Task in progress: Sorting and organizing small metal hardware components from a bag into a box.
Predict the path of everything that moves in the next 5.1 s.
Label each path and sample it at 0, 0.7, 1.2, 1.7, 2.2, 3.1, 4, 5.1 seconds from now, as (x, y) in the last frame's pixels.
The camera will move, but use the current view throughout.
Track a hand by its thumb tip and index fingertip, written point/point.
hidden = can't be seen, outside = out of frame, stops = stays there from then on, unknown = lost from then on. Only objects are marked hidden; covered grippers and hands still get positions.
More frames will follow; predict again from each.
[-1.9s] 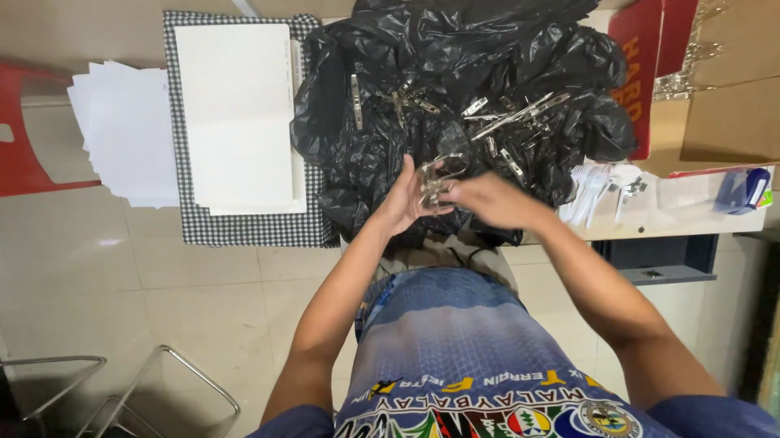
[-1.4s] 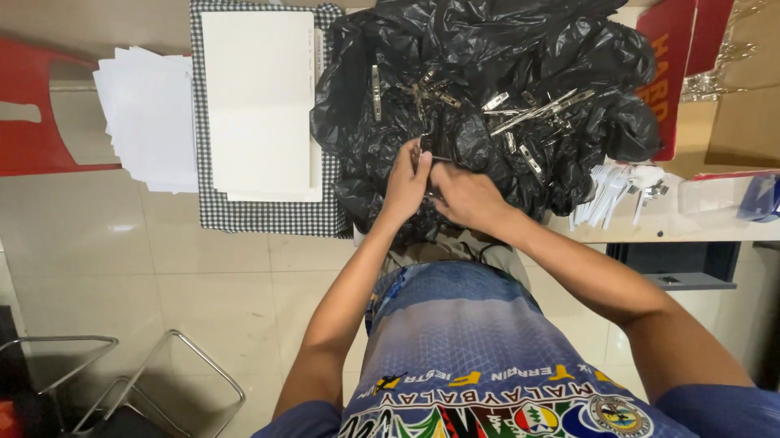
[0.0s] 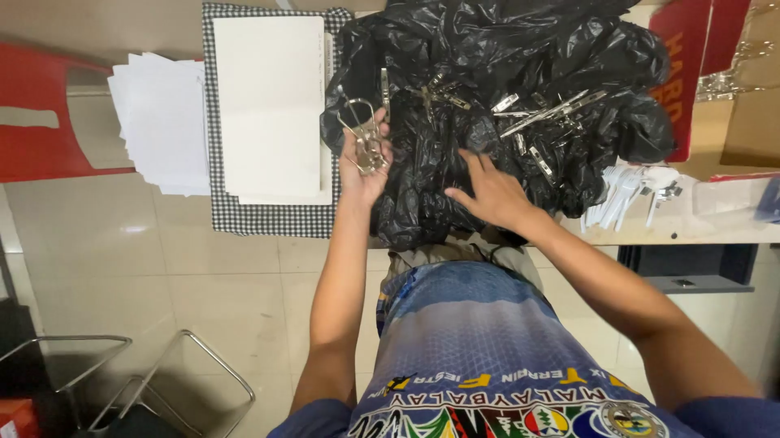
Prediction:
metal lever arch mechanism: (366, 140) (543, 227) outside (659, 133) (631, 137) (721, 125) hidden hidden
flat metal clip bar: (385, 90) (385, 90) (385, 90) (385, 90) (385, 90) (385, 90) (385, 90) (389, 181)
left hand: (345, 125)/(382, 111) (527, 201)/(542, 203) (722, 180)/(725, 158) (711, 195)/(718, 177) (709, 201)/(716, 182) (571, 225)/(572, 207) (383, 122)/(380, 114) (392, 196)/(392, 184)
right hand: (448, 191)/(466, 147) (564, 247)/(560, 247) outside (653, 154)/(656, 156) (639, 146)/(636, 150) (643, 182)/(635, 182) (450, 241)/(451, 234) (449, 120)/(451, 102)

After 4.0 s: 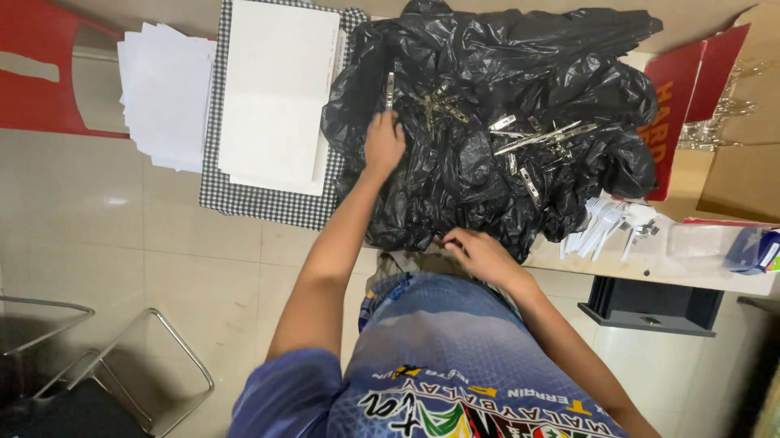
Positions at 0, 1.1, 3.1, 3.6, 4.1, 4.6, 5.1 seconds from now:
flat metal clip bar: (390, 91) (394, 183) (432, 172) (429, 173) (429, 169) (398, 171) (408, 162)
flat metal clip bar: hidden hidden (471, 139) (471, 139) (471, 139) (454, 123) (439, 161)
left hand: (399, 123)/(397, 116) (394, 199)/(396, 186) (425, 192)/(429, 183) (425, 184)/(426, 185) (425, 181)/(425, 182) (404, 181)/(409, 179) (415, 158)/(420, 155)
right hand: (446, 248)/(447, 242) (462, 135)/(466, 118) unknown

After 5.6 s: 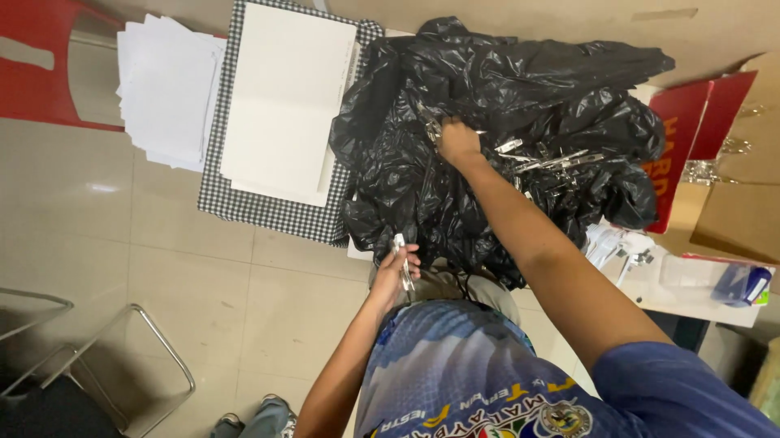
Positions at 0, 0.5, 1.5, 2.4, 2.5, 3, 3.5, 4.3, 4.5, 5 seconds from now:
flat metal clip bar: (403, 262) (430, 216) (630, 259) (620, 277) (627, 262) (727, 223) (692, 210) (668, 212) (724, 215) outside
flat metal clip bar: (403, 262) (425, 215) (586, 252) (579, 275) (583, 260) (680, 226) (699, 204) hidden hidden hidden
flat metal clip bar: (433, 122) (477, 191) (630, 246) hidden hidden hidden hidden hidden hidden hidden
left hand: (402, 248)/(416, 248) (438, 208)/(443, 201) (654, 244)/(651, 243) (617, 262)/(631, 266) (623, 249)/(640, 251) (734, 210)/(737, 205) (701, 209)/(703, 200) (673, 226)/(672, 212) (699, 224)/(700, 213) (732, 230)/(732, 208)
right hand: (440, 136)/(446, 126) (500, 204)/(494, 202) (702, 271)/(713, 258) (733, 129)/(746, 100) outside (745, 245)/(755, 235) (756, 218)/(759, 215) (779, 194)/(774, 185) (758, 245)/(764, 226) outside

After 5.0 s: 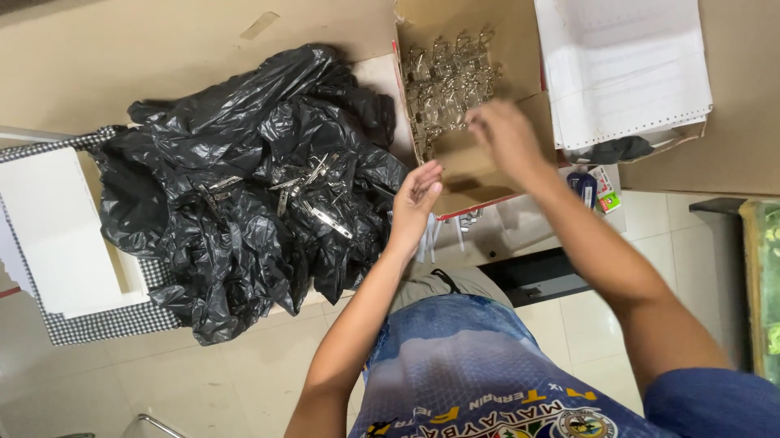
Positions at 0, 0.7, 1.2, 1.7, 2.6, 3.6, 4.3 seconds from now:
flat metal clip bar: (207, 200) (207, 200) (207, 200) (224, 201) (233, 281) (303, 228) (408, 221)
flat metal clip bar: (223, 184) (223, 184) (223, 184) (223, 184) (234, 179) (335, 227) (442, 80)
left hand: (440, 185)/(436, 163) (362, 232)/(361, 218) (360, 264)/(369, 258) (215, 225)/(223, 218) (227, 292)/(230, 281) (321, 242)/(307, 239) (427, 226)/(416, 230)
right hand: (475, 127)/(471, 118) (481, 78)/(465, 65) (319, 240)/(313, 236) (260, 281)/(254, 279) (243, 189)/(230, 178) (339, 232)/(337, 217) (451, 86)/(450, 72)

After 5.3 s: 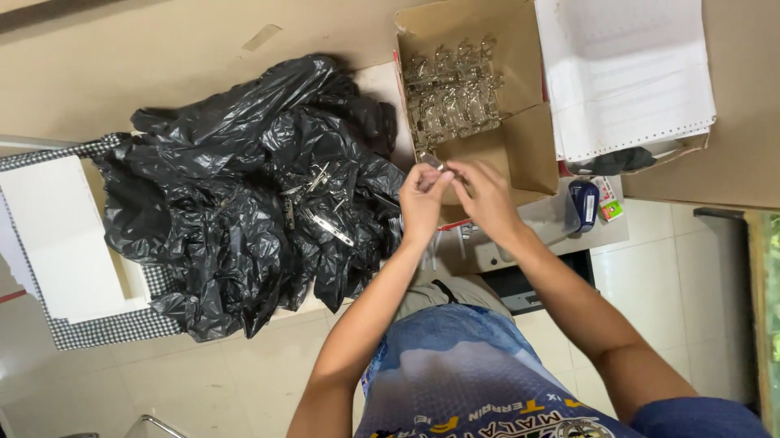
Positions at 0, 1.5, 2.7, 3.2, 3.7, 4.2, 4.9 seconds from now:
black plastic bag: (253, 197) (253, 197) (283, 198) (233, 218) (285, 206) (282, 205) (257, 209)
flat metal clip bar: (236, 200) (236, 200) (245, 262) (52, 308) (313, 285) (223, 232) (275, 257)
left hand: (449, 175)/(443, 170) (266, 299)/(275, 289) (229, 285)/(224, 285) (63, 319)/(82, 311) (302, 298)/(310, 300) (212, 240)/(217, 239) (230, 251)/(251, 243)
right hand: (453, 183)/(452, 163) (240, 241)/(230, 240) (288, 251)/(297, 233) (180, 253)/(186, 245) (308, 188)/(307, 180) (324, 198)/(315, 182) (259, 266)/(262, 251)

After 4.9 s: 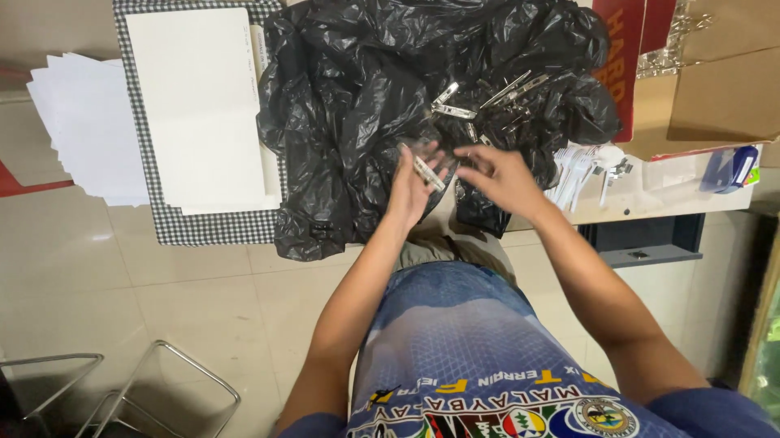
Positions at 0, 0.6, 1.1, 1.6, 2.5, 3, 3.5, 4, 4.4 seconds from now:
flat metal clip bar: (427, 172) (386, 223) (407, 187) (408, 211) (580, 165) (560, 177) (588, 166) (665, 109) (619, 146)
flat metal clip bar: (455, 111) (442, 114) (484, 126) (450, 197) (592, 162) (565, 165) (589, 157) (652, 112) (605, 149)
left hand: (407, 149)/(422, 147) (391, 220)/(395, 202) (414, 177)/(418, 174) (415, 201)/(418, 196) (583, 155)/(581, 151) (549, 159)/(551, 160) (576, 157)/(573, 156) (668, 100)/(674, 93) (609, 139)/(614, 127)
right hand: (461, 168)/(460, 153) (450, 123)/(455, 108) (479, 139)/(474, 143) (447, 203)/(437, 201) (651, 186)/(623, 194) outside (698, 26)/(687, 20) (713, 89)/(709, 80) (704, 2)/outside

